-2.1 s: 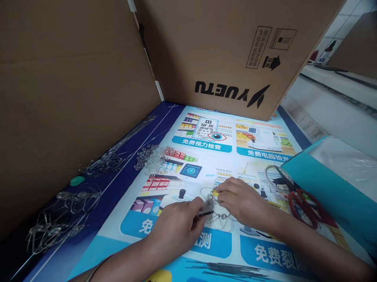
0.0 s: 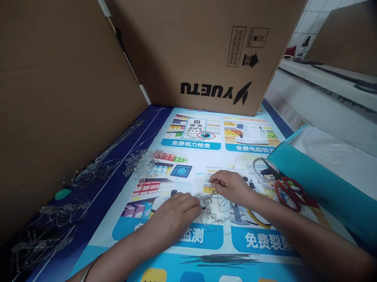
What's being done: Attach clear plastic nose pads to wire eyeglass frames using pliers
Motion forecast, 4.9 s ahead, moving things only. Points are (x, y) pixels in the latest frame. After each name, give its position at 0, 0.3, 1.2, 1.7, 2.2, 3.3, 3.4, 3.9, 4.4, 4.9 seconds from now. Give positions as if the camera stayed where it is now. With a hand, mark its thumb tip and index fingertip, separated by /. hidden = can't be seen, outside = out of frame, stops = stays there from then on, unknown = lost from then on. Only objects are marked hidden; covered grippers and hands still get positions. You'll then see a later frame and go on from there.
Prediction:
left hand: (193, 214)/(200, 215) (193, 215)/(195, 218) (194, 212)/(197, 216) (193, 212)/(212, 207) (199, 219)/(210, 208) (202, 220)/(210, 209) (202, 220)/(210, 210) (201, 219)/(210, 209) (202, 220)/(211, 210) (203, 212)/(215, 204)
right hand: (216, 184)/(211, 184) (217, 186)/(211, 184) (214, 187)/(205, 186) (212, 187)/(202, 186) (222, 202)/(221, 203) (226, 200)/(222, 203) (226, 202)/(222, 205) (222, 205)/(219, 204) (223, 185)/(223, 184) (220, 184)/(221, 185)

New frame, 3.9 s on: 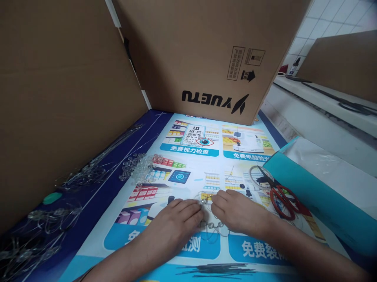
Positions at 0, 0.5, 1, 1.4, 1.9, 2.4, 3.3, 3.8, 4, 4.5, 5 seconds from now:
wire loop frame with clear plastic pieces: (212, 215) (212, 216) (214, 215) (218, 216) (218, 216) (218, 217) (214, 212) (213, 208) stops
left hand: (199, 226)/(207, 216) (200, 228)/(208, 217) (201, 219)/(213, 210) (211, 213)/(221, 205) (212, 215)/(219, 206) (212, 217)/(221, 204) (208, 219)/(209, 196) (209, 216)/(208, 194) (209, 217)/(210, 191) (203, 216)/(207, 187) (202, 216)/(207, 187)
right hand: (219, 212)/(216, 211) (220, 191)/(220, 191) (217, 191)/(219, 192) (227, 197)/(224, 194) (227, 210)/(227, 211) (227, 193)/(227, 192) (235, 199)/(231, 196) (230, 212)/(230, 207) (231, 209)/(229, 205) (233, 207)/(226, 202) (232, 210)/(225, 206)

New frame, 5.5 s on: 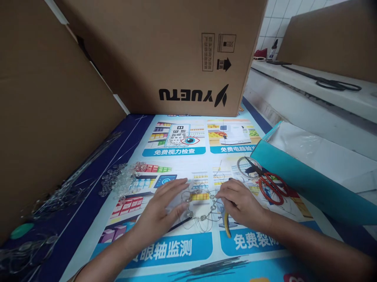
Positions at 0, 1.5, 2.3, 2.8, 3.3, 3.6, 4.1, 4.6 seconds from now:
left hand: (185, 204)/(190, 185) (192, 265)/(203, 252) (195, 242)/(201, 221) (195, 231)/(200, 210) (198, 183)/(202, 183) (208, 168)/(209, 173) (204, 172)/(205, 176) (204, 172)/(205, 176)
right hand: (225, 199)/(216, 198) (223, 211)/(219, 215) (221, 212)/(219, 215) (222, 212)/(219, 216) (234, 182)/(232, 184) (227, 181)/(227, 184) (225, 173)/(226, 175) (227, 175)/(227, 179)

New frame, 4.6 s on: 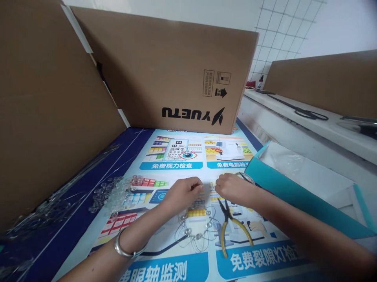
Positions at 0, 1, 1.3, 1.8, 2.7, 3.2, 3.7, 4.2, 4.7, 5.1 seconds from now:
wire loop frame with clear plastic pieces: (198, 219) (198, 218) (198, 219) (199, 217) (197, 219) (197, 220) (195, 222) (195, 223) (194, 227) (194, 228)
left hand: (201, 185)/(201, 190) (202, 190)/(205, 190) (203, 190)/(207, 192) (208, 186)/(206, 196) (193, 209)/(191, 206) (191, 210)/(194, 209) (191, 210)/(194, 210) (192, 209)/(194, 211) (192, 210)/(195, 212) (189, 213)/(192, 213)
right hand: (222, 189)/(223, 193) (213, 186)/(211, 188) (214, 187)/(213, 188) (212, 186)/(207, 187) (207, 197)/(205, 200) (205, 199)/(203, 201) (203, 200)/(201, 202) (204, 200)/(204, 203) (202, 213)/(202, 219) (204, 214)/(203, 218)

